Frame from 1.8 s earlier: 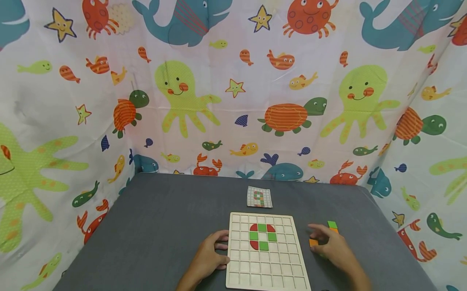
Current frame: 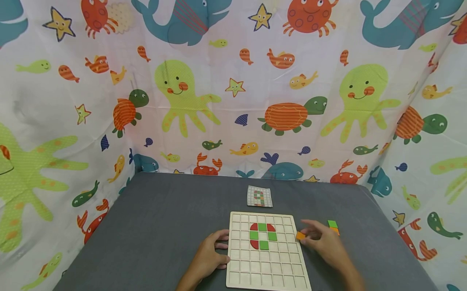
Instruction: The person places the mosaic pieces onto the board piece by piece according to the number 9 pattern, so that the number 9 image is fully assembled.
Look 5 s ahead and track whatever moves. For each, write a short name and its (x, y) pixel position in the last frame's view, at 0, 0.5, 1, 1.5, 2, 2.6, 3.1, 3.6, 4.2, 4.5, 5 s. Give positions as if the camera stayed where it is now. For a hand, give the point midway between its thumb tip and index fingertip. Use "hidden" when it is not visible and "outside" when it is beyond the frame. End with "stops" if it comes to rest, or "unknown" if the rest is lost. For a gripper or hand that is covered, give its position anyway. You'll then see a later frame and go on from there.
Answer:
orange square mosaic tile: (301, 236) (293, 238) (285, 240) (279, 243) (277, 245) stops
right hand: (302, 230) (293, 231) (285, 233) (279, 237) (277, 239) (276, 239) (276, 237) (280, 232) (304, 222) (316, 218) (326, 216)

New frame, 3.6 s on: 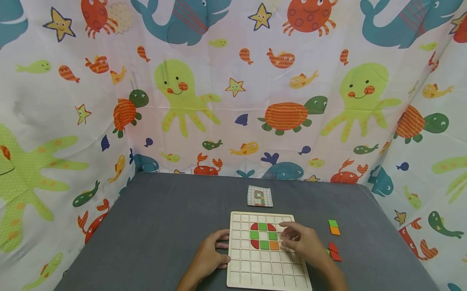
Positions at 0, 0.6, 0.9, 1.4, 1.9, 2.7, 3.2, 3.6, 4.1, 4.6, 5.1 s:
green square mosaic tile: (333, 223) (333, 223) (333, 223) (333, 223) (332, 223) (331, 222) (332, 223) (332, 223) (322, 224) (311, 228) (301, 230)
right hand: (280, 232) (305, 221) (316, 217) (327, 216) (330, 217) (333, 219) (336, 219) (336, 220) (326, 220) (314, 223) (304, 225)

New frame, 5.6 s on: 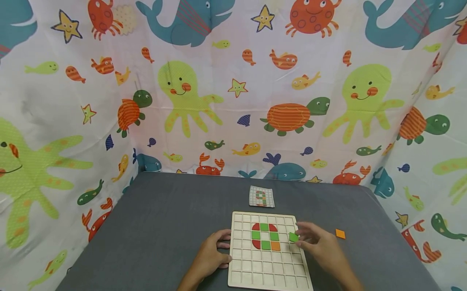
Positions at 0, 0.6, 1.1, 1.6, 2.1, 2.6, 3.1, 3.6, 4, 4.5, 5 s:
green square mosaic tile: (293, 238) (285, 247) (281, 253) (281, 256) stops
right hand: (296, 232) (287, 241) (283, 248) (282, 249) (281, 249) (283, 248) (294, 243) (307, 239) (317, 239) (325, 244) (324, 245)

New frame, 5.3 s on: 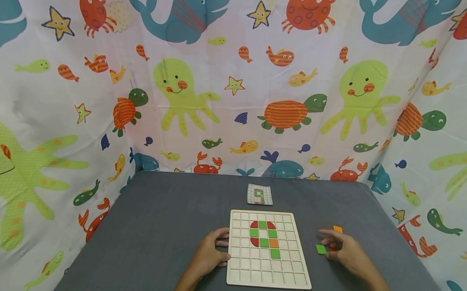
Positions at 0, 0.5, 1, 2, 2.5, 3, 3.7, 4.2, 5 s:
green square mosaic tile: (321, 249) (320, 247) (320, 248) (310, 245) (299, 247) (289, 252) (281, 261) (279, 262) (277, 264)
right hand: (323, 242) (321, 241) (320, 241) (311, 239) (299, 241) (289, 246) (280, 254) stops

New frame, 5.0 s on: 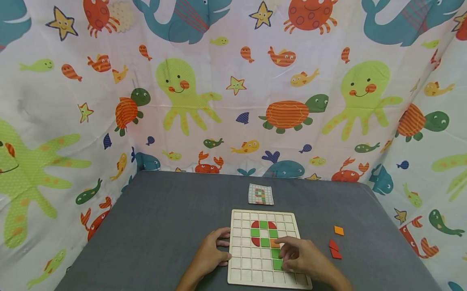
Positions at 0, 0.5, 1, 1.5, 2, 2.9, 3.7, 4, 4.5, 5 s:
red quarter-circle mosaic tile: (333, 245) (333, 245) (333, 245) (333, 245) (333, 245) (333, 245) (330, 244) (330, 244) (326, 243) (317, 241)
right hand: (278, 253) (286, 245) (298, 232) (310, 229) (322, 232) (334, 239) (328, 239) (327, 239) (325, 236) (315, 234)

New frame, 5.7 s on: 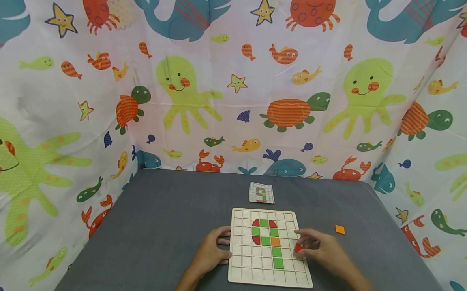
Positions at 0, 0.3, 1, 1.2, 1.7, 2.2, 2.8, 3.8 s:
red quarter-circle mosaic tile: (299, 248) (294, 253) (286, 263) (284, 265) (281, 270) (280, 273) stops
right hand: (297, 241) (291, 247) (281, 257) (280, 259) (276, 263) (276, 265) (275, 266) (286, 236)

